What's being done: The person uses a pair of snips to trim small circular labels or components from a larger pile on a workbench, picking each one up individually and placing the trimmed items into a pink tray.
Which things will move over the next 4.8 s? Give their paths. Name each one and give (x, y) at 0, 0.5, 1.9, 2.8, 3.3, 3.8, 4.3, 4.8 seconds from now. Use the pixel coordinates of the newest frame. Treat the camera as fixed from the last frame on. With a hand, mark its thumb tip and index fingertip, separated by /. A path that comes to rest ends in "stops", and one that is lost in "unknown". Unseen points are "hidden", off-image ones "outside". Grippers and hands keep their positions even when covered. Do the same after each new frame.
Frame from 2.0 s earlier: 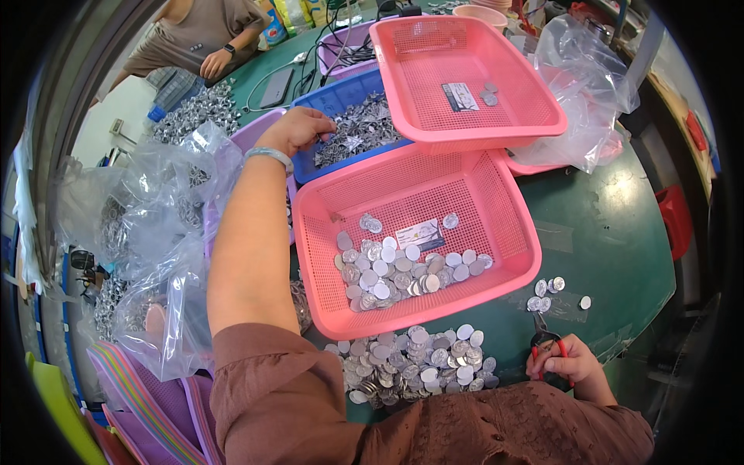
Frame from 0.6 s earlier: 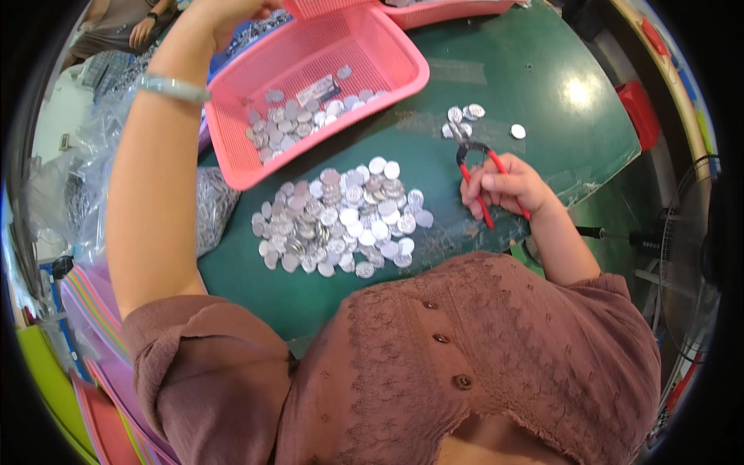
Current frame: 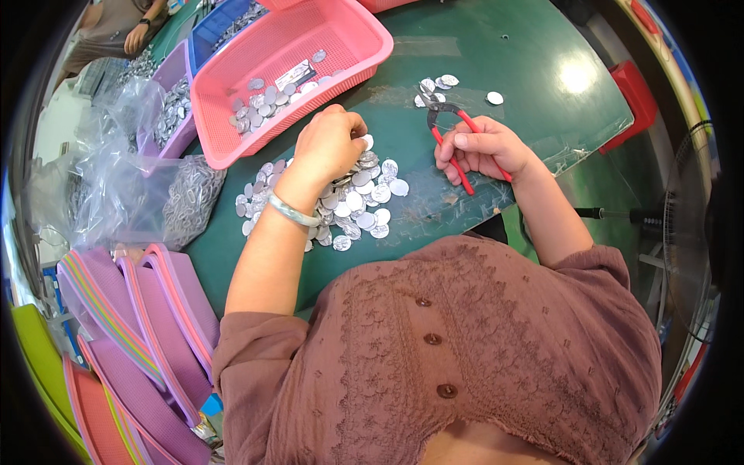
red-handled snips: (444, 114) (441, 118) hidden (386, 161) (374, 164) (374, 167) (379, 172) (384, 173)
left hand: (361, 143)/(359, 134) (331, 150)/(333, 143) (307, 151)/(302, 139) (314, 169)/(331, 160) (323, 174)/(335, 168) (322, 174)/(335, 168) (326, 177)/(336, 173) (331, 176)/(343, 176)

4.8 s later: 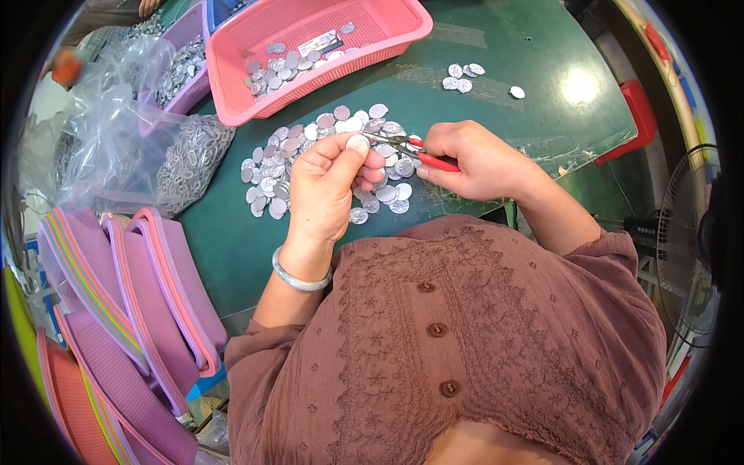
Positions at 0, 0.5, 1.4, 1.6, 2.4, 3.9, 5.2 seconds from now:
red-handled snips: (410, 148) (416, 152) (422, 143) (430, 141) (518, 98) (454, 142) (463, 130)
silver oval metal disc: (358, 144) (360, 148) (362, 139) (368, 136) (442, 81) stops
left hand: (359, 143)/(371, 144) (363, 145)/(372, 143) (349, 149)/(369, 127) (355, 144)/(373, 124) (401, 90)/(405, 81) (406, 127)/(406, 122) (391, 130)/(400, 119)
right hand: (424, 174)/(442, 167) (424, 175)/(447, 173) (431, 175)/(454, 168) (439, 176)/(456, 167) (513, 120)/(501, 129) (460, 174)/(475, 169) (467, 164)/(466, 162)

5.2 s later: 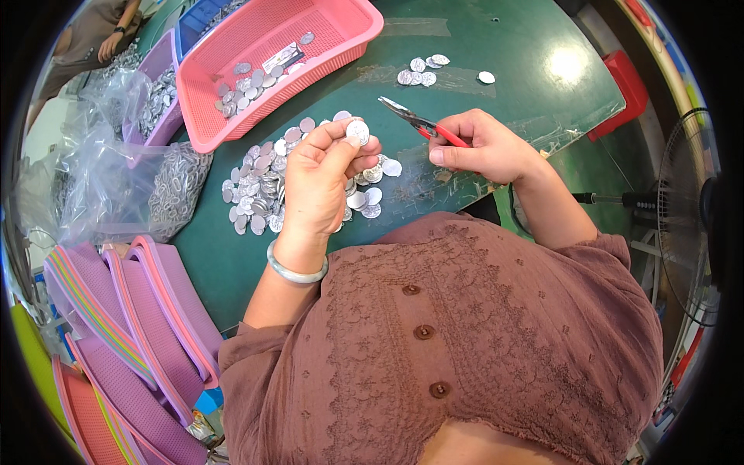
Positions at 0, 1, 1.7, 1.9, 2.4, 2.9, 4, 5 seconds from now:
red-handled snips: (427, 126) (431, 128) (430, 123) (429, 123) (430, 122) (429, 124) (401, 163) (401, 167)
silver oval metal disc: (357, 133) (328, 152) (325, 158) (304, 151) hidden hidden hidden hidden
left hand: (351, 137)/(360, 124) (284, 121)/(332, 138) (271, 122)/(361, 112) (283, 117)/(330, 121) (337, 123)/(338, 103) (361, 161)/(360, 159) (344, 157)/(338, 155) (350, 164)/(358, 163)
right hand: (432, 161)/(435, 158) (434, 159)/(442, 161) (433, 155)/(445, 158) (434, 154)/(443, 158) (435, 153)/(443, 157) (435, 157)/(442, 159) (412, 194)/(433, 180) (410, 192)/(432, 184)

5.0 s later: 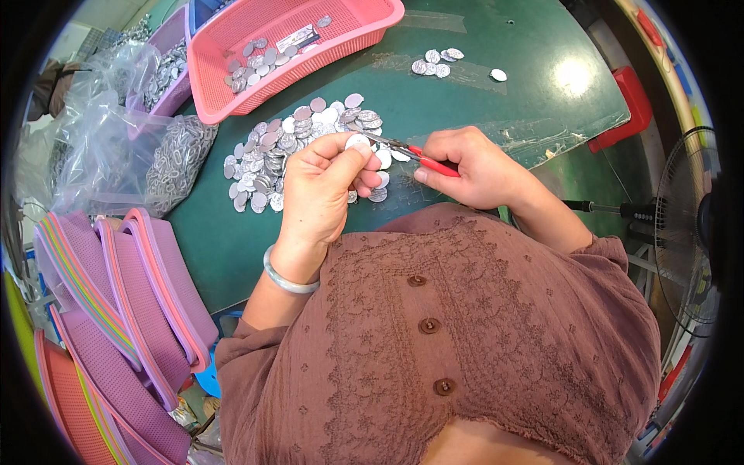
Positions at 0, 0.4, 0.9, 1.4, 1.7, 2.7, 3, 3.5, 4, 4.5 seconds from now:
red-handled snips: (412, 152) (416, 155) (438, 121) (441, 118) (440, 117) (441, 112) (442, 114) (437, 120) (419, 141) (413, 141)
silver oval metal disc: (358, 145) (360, 146) (355, 132) (352, 128) (338, 142) hidden hidden hidden hidden hidden
silver oval metal disc: (400, 155) (400, 155) (400, 155) (400, 155) (400, 155) (400, 155) (404, 152) (358, 129) stops
left hand: (362, 143)/(370, 143) (364, 145)/(371, 143) (327, 131)/(362, 121) (323, 124)/(361, 116) (299, 114)/(344, 121) (348, 86)/(350, 68) (397, 160)/(404, 142) (355, 132)/(353, 125) (356, 131)/(358, 125) (361, 131)/(369, 127)
right hand: (419, 177)/(441, 171) (422, 182)/(447, 179) (439, 154)/(447, 157) (443, 148)/(446, 153) (441, 147)/(446, 151) (442, 141)/(449, 149) (443, 141)/(449, 150) (439, 151)/(446, 155) (429, 176)/(441, 162) (423, 174)/(436, 162)

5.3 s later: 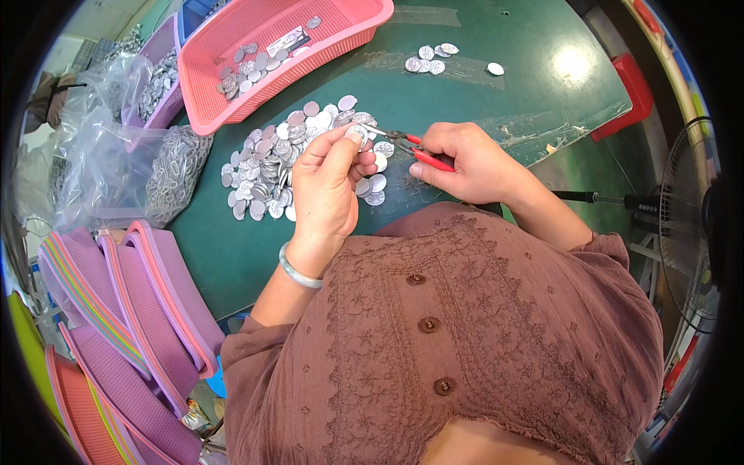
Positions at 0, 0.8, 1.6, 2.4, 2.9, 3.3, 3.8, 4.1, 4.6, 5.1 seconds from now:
red-handled snips: (407, 143) (417, 138) (433, 115) (433, 112) (433, 117) (432, 119) (430, 125) (425, 132) (421, 131) (418, 134)
silver oval metal disc: (357, 135) (355, 134) (333, 150) hidden hidden hidden hidden hidden hidden hidden
left hand: (351, 136)/(358, 126) (351, 136)/(357, 123) (272, 118)/(365, 101) (365, 164)/(383, 156) (344, 123)/(359, 120) (344, 120)/(354, 119) (350, 118)/(343, 105) (363, 123)/(358, 110) (371, 125)/(370, 116) (371, 126)/(368, 119)
right hand: (418, 173)/(432, 163) (421, 168)/(434, 169) (436, 147)/(441, 150) (437, 144)/(440, 148) (434, 147)/(442, 152) (433, 150)/(443, 154) (432, 157)/(446, 160) (432, 168)/(446, 156) stops

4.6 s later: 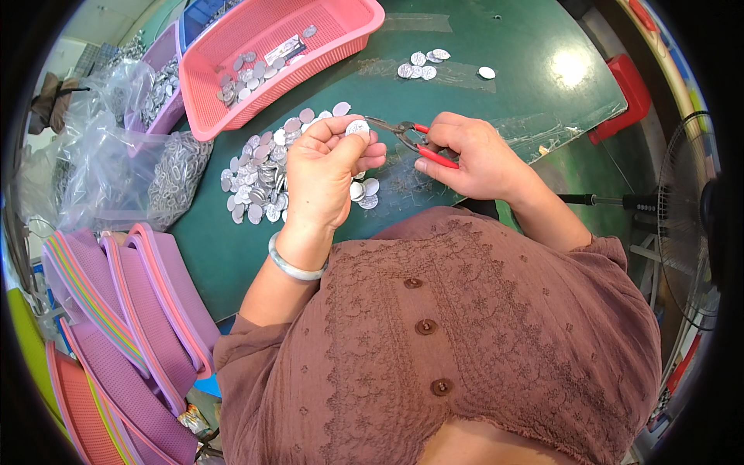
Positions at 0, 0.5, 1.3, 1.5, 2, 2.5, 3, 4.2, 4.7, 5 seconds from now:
red-handled snips: (412, 136) (409, 139) (416, 144) (414, 138) (410, 141) (413, 143) (422, 105) (441, 95) (451, 88) (448, 87)
silver oval metal disc: (358, 130) (357, 132) (355, 133) (352, 130) (354, 134) (355, 135) (342, 127) (362, 108) (405, 85) (405, 85)
left hand: (362, 130)/(362, 122) (362, 131)/(360, 125) (362, 135)/(360, 127) (357, 132)/(354, 124) (361, 135)/(357, 126) (362, 136)/(360, 126) (343, 127)/(344, 119) (357, 108)/(364, 101) (380, 130)/(386, 114) (376, 150)/(376, 142)
right hand: (424, 167)/(441, 155) (423, 166)/(440, 157) (423, 172)/(442, 174) (422, 168)/(438, 163) (419, 170)/(441, 162) (420, 171)/(447, 171) (426, 135)/(436, 142) (441, 123)/(446, 132) (452, 113)/(450, 122) (450, 112)/(449, 126)

